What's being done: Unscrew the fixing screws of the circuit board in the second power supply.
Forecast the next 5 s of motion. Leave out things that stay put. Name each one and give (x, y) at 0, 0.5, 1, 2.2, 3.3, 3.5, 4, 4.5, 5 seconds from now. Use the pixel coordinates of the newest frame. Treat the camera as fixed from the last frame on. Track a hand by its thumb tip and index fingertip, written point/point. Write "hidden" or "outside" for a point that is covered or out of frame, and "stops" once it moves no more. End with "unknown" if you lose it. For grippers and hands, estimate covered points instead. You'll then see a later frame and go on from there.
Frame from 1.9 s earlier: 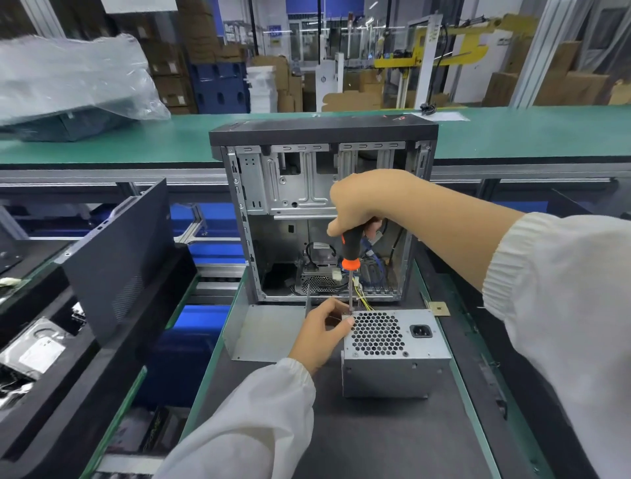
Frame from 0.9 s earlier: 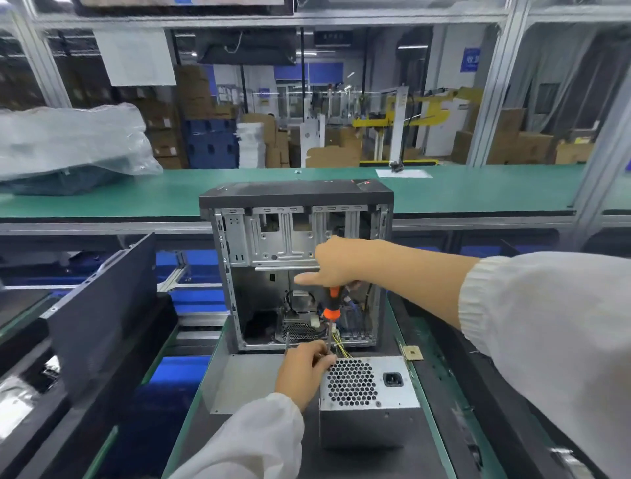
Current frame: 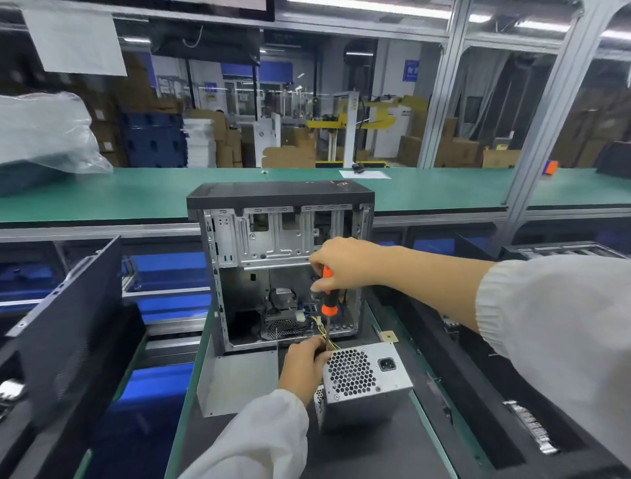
orange and black screwdriver: (329, 307) (330, 307) (321, 304) (331, 305) (324, 302) (324, 299) (329, 299) (321, 295) (320, 295)
left hand: (328, 348)/(329, 349) (329, 355)/(330, 359) (321, 359)/(324, 348) (324, 364)/(324, 349) (325, 346)/(328, 341) stops
right hand: (310, 287)/(327, 272) (320, 264)/(329, 266) (302, 278)/(317, 271) (332, 302)/(340, 284) (309, 287)/(329, 269) (320, 294)/(313, 277) (308, 268)/(331, 258) (289, 272)/(324, 265) (304, 282)/(309, 266)

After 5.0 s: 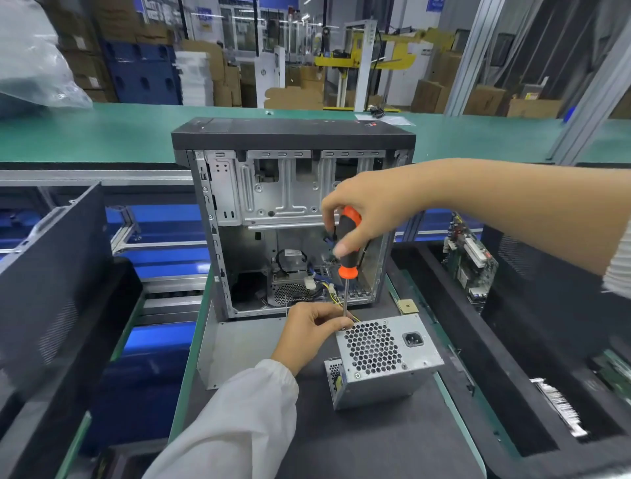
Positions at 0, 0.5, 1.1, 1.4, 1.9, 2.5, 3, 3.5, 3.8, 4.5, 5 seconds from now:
orange and black screwdriver: (348, 269) (351, 275) (345, 278) (340, 279) (354, 260) (416, 256) (419, 269) (422, 273) (419, 271) (416, 273) (405, 269)
left hand: (350, 320)/(354, 316) (349, 319)/(358, 316) (353, 323)/(357, 321) (354, 324)/(360, 323) (348, 321)/(345, 310) (342, 304)/(369, 307) (379, 302)/(385, 322) (385, 311)/(368, 329) (381, 319)/(378, 333) (384, 317)/(388, 327) (372, 320)/(392, 319)
right hand: (329, 251)/(333, 230) (344, 256)/(335, 251) (334, 256)/(327, 239) (314, 237)/(351, 238) (346, 210)/(372, 221) (415, 209)/(420, 212) (428, 226)/(431, 230) (431, 230)/(435, 232) (425, 230)/(431, 230) (422, 233)/(428, 233) (395, 237)/(414, 228)

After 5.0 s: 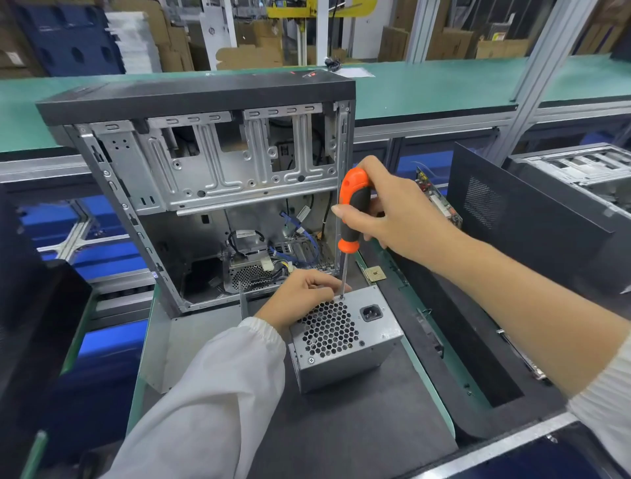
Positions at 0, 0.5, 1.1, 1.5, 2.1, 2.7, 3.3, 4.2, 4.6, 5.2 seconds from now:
orange and black screwdriver: (348, 243) (351, 238) (346, 241) (342, 241) (348, 242) (345, 244) (343, 245) (341, 243) (340, 242) (330, 246)
left hand: (329, 298)/(349, 295) (343, 279)/(350, 276) (345, 276)/(346, 279) (346, 275)/(333, 286) (350, 269)/(356, 285) (343, 267)/(358, 286) (347, 270)/(352, 279) (344, 271)/(350, 273) (347, 267)/(342, 277) (343, 268)/(344, 276)
right hand: (332, 207)/(355, 194) (351, 207)/(344, 193) (320, 192)/(357, 195) (327, 208)/(330, 195) (302, 194)/(349, 180) (310, 214)/(336, 206) (330, 215)/(333, 197) unknown

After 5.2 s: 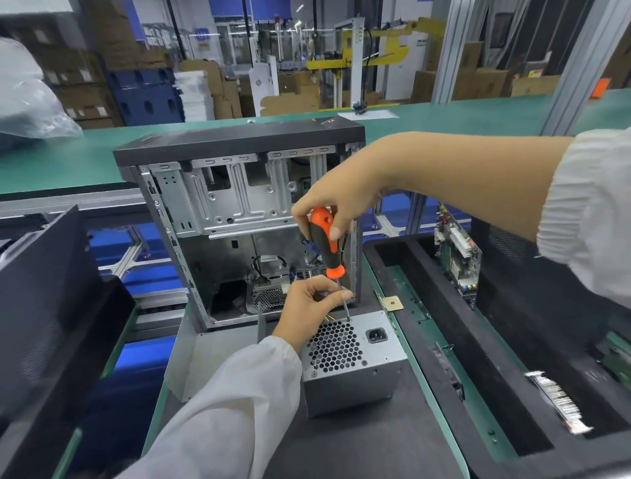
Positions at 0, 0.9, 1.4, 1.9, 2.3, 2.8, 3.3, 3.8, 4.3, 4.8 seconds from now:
orange and black screwdriver: (334, 269) (342, 263) (312, 282) (337, 271) (343, 267) (342, 267) (339, 268) (356, 269) (360, 261) (372, 248)
left hand: (350, 292)/(350, 298) (356, 287)/(345, 293) (356, 316)/(348, 320) (360, 316)/(348, 316) (355, 317)/(350, 320) (350, 320)/(351, 320) (353, 317)/(348, 320) (357, 319)/(349, 317) (347, 322)/(352, 316) (350, 311)/(347, 310)
right hand: (326, 236)/(309, 231) (300, 235)/(349, 223) unknown

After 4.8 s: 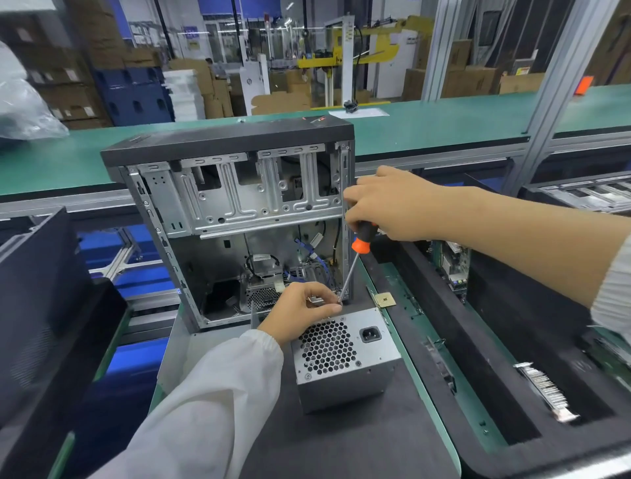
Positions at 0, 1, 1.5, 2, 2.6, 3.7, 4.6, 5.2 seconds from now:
orange and black screwdriver: (362, 244) (376, 284) (359, 290) (340, 301) (327, 301) (275, 285) (351, 305) (329, 330)
left hand: (341, 307)/(338, 307) (347, 319)/(348, 323) (351, 321)/(348, 330) (342, 323)/(347, 320) (333, 322)/(336, 318) (286, 295)/(288, 306) (307, 350)/(279, 384) (306, 354)/(274, 386)
right hand: (374, 221)/(359, 230) (393, 299)/(390, 287) (360, 302)/(370, 298) (334, 326)/(353, 313) (342, 315)/(343, 307) (286, 305)/(300, 298) (358, 257)/(373, 262) (319, 285)/(340, 280)

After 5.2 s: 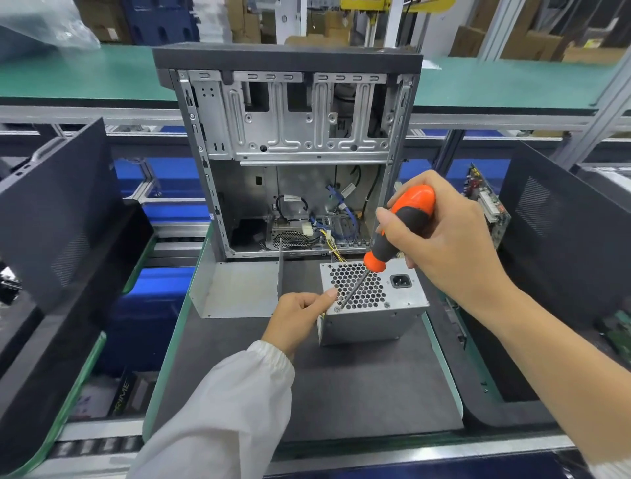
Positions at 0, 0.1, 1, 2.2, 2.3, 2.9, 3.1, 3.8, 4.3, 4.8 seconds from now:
orange and black screwdriver: (380, 256) (396, 250) (429, 248) (425, 253) (426, 252) (425, 249) (427, 248) (428, 246) (436, 253) (436, 253)
left hand: (337, 288)/(304, 311) (334, 286)/(318, 311) (340, 274)/(344, 296) (340, 274)/(346, 294) (340, 274)/(346, 294) (341, 273)/(343, 295) (341, 273)/(345, 296) (343, 274)/(345, 299) (342, 274)/(345, 300) (342, 274)/(347, 295)
right hand: (378, 209)/(399, 209) (397, 202)/(416, 203) (428, 198)/(449, 201) (411, 198)/(457, 204) (413, 200)/(451, 200) (419, 203)/(448, 196) (421, 201)/(451, 197) (430, 217)/(435, 205) (440, 243)/(457, 240) (441, 241)/(460, 237)

